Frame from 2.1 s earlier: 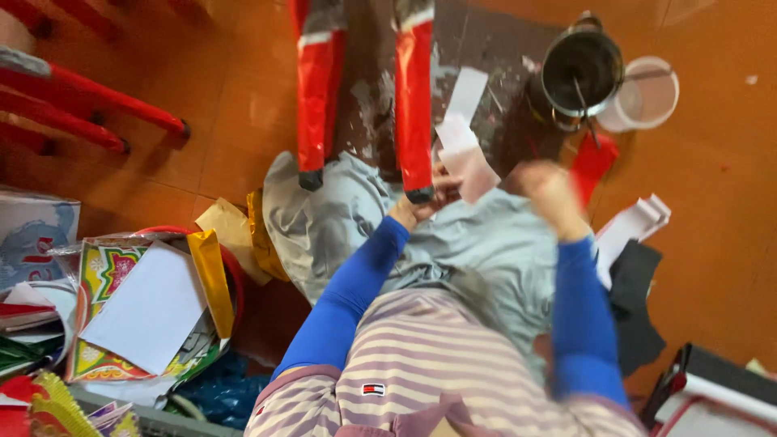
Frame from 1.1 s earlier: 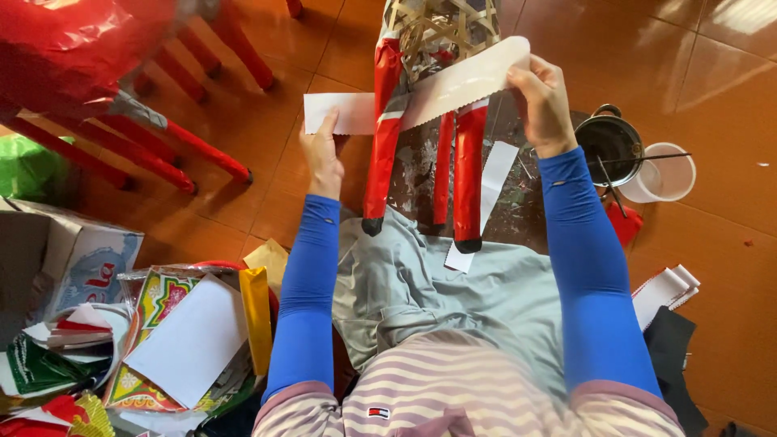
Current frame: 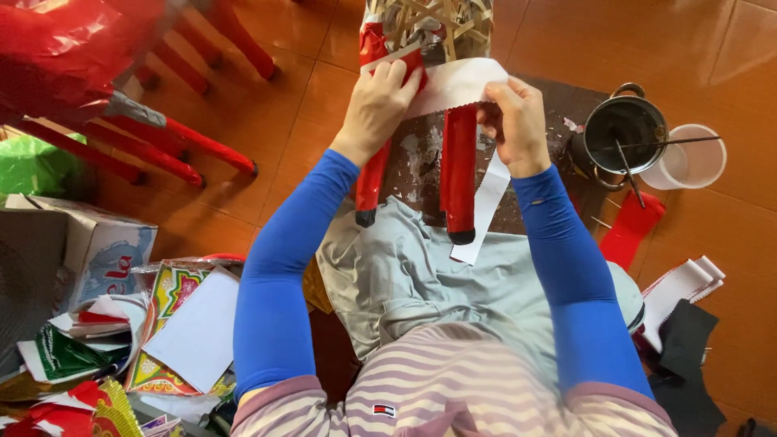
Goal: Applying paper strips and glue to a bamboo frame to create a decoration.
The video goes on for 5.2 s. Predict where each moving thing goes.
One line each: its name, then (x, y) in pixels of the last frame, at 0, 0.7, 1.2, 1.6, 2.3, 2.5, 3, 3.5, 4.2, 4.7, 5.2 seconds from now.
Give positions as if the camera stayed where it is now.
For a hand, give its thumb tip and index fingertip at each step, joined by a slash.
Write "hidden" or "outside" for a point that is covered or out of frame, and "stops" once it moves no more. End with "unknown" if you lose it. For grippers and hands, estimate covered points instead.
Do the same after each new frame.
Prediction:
bamboo horse frame with red legs: (427, 67) (427, 67) (452, 60) (449, 75) (448, 80) (447, 79) (455, 87) (457, 81) stops
thin glue brush: (630, 174) (630, 174) (630, 174) (630, 174) (630, 174) (630, 174) (630, 174) (630, 174) (609, 144) (576, 165) (512, 153)
red paper strip with white back: (439, 89) (403, 48) (392, 45) (398, 54) (402, 65) (403, 66) (411, 70) (402, 63) stops
red paper strip with white back: (487, 200) (487, 200) (487, 200) (487, 200) (487, 200) (487, 200) (487, 200) (487, 200) (508, 180) (505, 179) (494, 180)
left hand: (408, 82)/(416, 67) (411, 75)/(404, 62) (374, 51)/(381, 41) (383, 53)/(391, 48) (362, 34)/(374, 37) (362, 45)/(366, 37) (367, 52)/(392, 27) (426, 215)/(431, 222) (456, 247)/(452, 236) (450, 249)/(457, 241) (453, 246)/(456, 244)
right hand: (491, 88)/(488, 95) (407, 23)/(429, 44) (429, 69)/(438, 28) (427, 66)/(436, 33) (424, 77)/(432, 42) (424, 70)/(431, 36) (438, 66)/(438, 40) (483, 216)/(485, 212) (585, 185)/(597, 169) (574, 179)/(560, 176) (520, 191)/(513, 174)

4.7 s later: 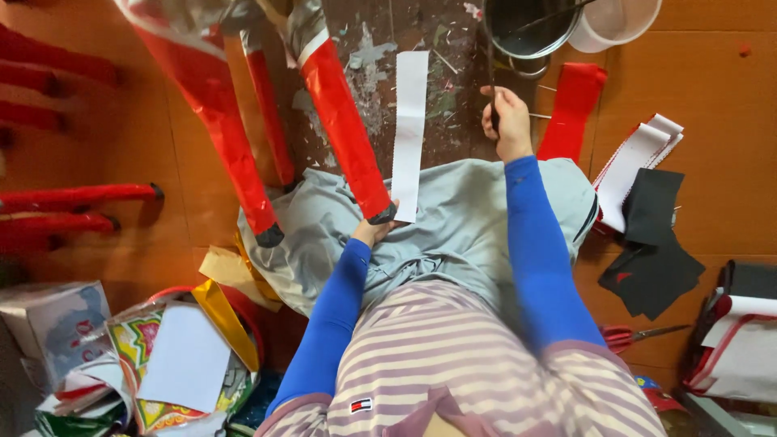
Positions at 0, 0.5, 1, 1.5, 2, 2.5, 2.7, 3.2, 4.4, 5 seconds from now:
bamboo horse frame with red legs: (261, 67) (261, 67) (261, 67) (261, 67) (261, 67) (261, 67) (261, 67) (223, 88) (283, 66) (281, 47)
thin glue brush: (490, 79) (415, 87) (417, 219) (445, 216) (418, 118) (538, 49) (529, 69) stops
red paper strip with white back: (409, 136) (402, 140) (401, 144) (402, 145) (414, 166) (427, 170) (438, 171) (422, 185) (253, 128) (256, 102)
left hand: (398, 203)/(403, 191) (400, 199)/(403, 195) (401, 182)/(409, 186) (388, 181)/(398, 180) (405, 227)/(416, 224) (424, 210)/(429, 196) (447, 179)/(449, 159) (362, 170)/(370, 153) (313, 73)/(338, 67) (308, 82)/(336, 97)
right hand: (498, 88)/(484, 88) (446, 120)/(433, 102) (454, 251)/(446, 237) (476, 257)/(467, 238) (437, 148)/(430, 135) (540, 86)/(551, 60) (482, 178)/(476, 179) (459, 152)/(458, 154) (362, 75)/(363, 89) (312, 65)/(318, 68)

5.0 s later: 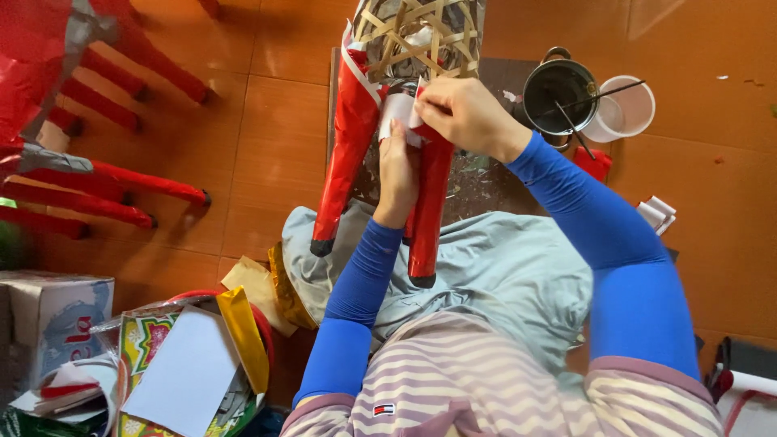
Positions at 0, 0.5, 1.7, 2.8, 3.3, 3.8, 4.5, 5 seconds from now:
bamboo horse frame with red legs: (401, 91) (405, 91) (386, 91) (386, 97) (392, 85) (364, 109) (321, 89) (321, 89)
red paper strip with white back: (402, 118) (399, 119) (427, 104) (425, 92) (433, 81) stops
red paper strip with white back: (591, 166) (591, 166) (591, 166) (591, 166) (591, 166) (591, 166) (591, 166) (595, 183)
left hand: (396, 125)/(415, 141) (391, 123)/(399, 103) (440, 140)/(444, 87) (449, 187)/(401, 138) (304, 198)/(343, 179) (327, 209)/(329, 181) (428, 255)/(432, 248) (435, 258)/(438, 251)
right hand: (424, 107)/(424, 111) (420, 139)/(436, 124) (443, 72)/(441, 74) (403, 78)/(439, 12) (439, 225)/(475, 165) (421, 232)/(448, 172) (581, 201)/(589, 202) (562, 203)/(590, 201)

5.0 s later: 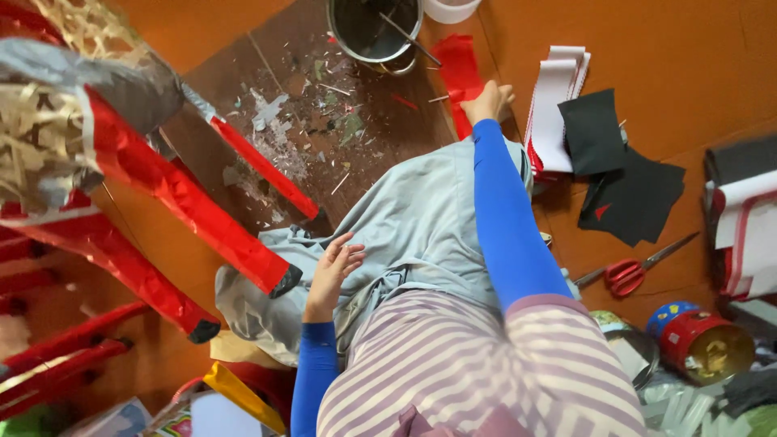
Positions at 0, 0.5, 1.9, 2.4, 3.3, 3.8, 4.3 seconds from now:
thin glue brush: (410, 39) (410, 39) (384, 43) (358, 76) (321, 197) (352, 246) (314, 191)
red paper strip with white back: hidden hidden (332, 181) (327, 182) (323, 196) (321, 183) (351, 199)
red paper strip with white back: hidden hidden (260, 160) (245, 190) stops
red paper strip with white back: (460, 80) (385, 172) (344, 168) (337, 163) stops
left hand: (346, 247)/(352, 234) (386, 229)/(367, 195) (342, 209)/(342, 213) (339, 205)/(338, 204) (322, 218)/(313, 203) (328, 220)/(339, 206) (345, 222)/(359, 211)
right hand: (463, 103)/(491, 83) (380, 171)/(384, 164) (414, 71)/(396, 46) (385, 114)/(380, 111) (366, 211)/(349, 196) (395, 258)/(386, 249) (358, 210)/(343, 194)

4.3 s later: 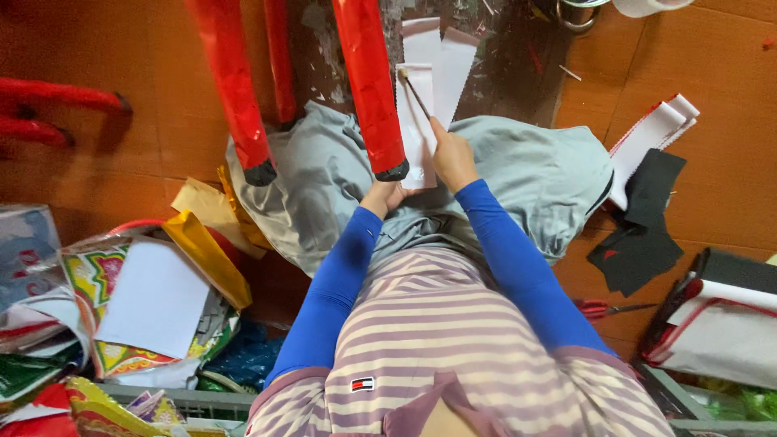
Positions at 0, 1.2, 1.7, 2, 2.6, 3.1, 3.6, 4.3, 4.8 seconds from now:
bamboo horse frame with red legs: (297, 55) (297, 55) (297, 55) (297, 55) (297, 55) outside outside outside outside
thin glue brush: (416, 97) (626, 27) (626, 27) (626, 27) (626, 27) (626, 27) (626, 27) (626, 27) outside
red paper strip with white back: (416, 125) (458, 152) (359, 128) outside outside outside outside outside outside
left hand: (399, 146)/(416, 142) (470, 172)/(460, 146) (289, 135)/(276, 122) outside outside outside outside outside (348, 143)/(353, 144)
right hand: (437, 142)/(432, 117) (481, 157)/(475, 150) (453, 102)/(454, 87) outside outside outside outside outside (583, 13)/outside

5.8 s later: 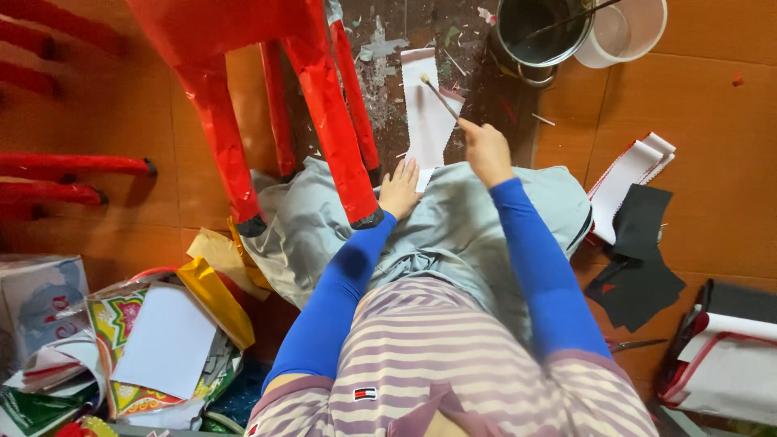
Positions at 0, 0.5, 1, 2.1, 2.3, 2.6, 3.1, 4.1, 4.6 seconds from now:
bamboo horse frame with red legs: (255, 55) (255, 55) (255, 55) (255, 55) (255, 55) (255, 55) (255, 55) outside outside
thin glue brush: (442, 100) (450, 165) (458, 180) (543, 71) stops
red paper strip with white back: (225, 22) (225, 22) (225, 22) (225, 22) (225, 22) (225, 22) (225, 22) (248, 17) (262, 16)
red paper strip with white back: (424, 109) (413, 103) (419, 112) (431, 152) (414, 205) (236, 265) outside outside outside
left hand: (422, 194)/(417, 164) (410, 188)/(417, 165) (411, 187)/(420, 164) (427, 150)/(425, 143) (430, 174)/(434, 162) (290, 175)/(278, 172) outside outside outside
right hand: (468, 131)/(459, 119) (481, 191)/(469, 183) (485, 205)/(475, 195) (484, 134)/(479, 99) (450, 151)/(448, 130) (430, 92)/(423, 86) outside outside outside

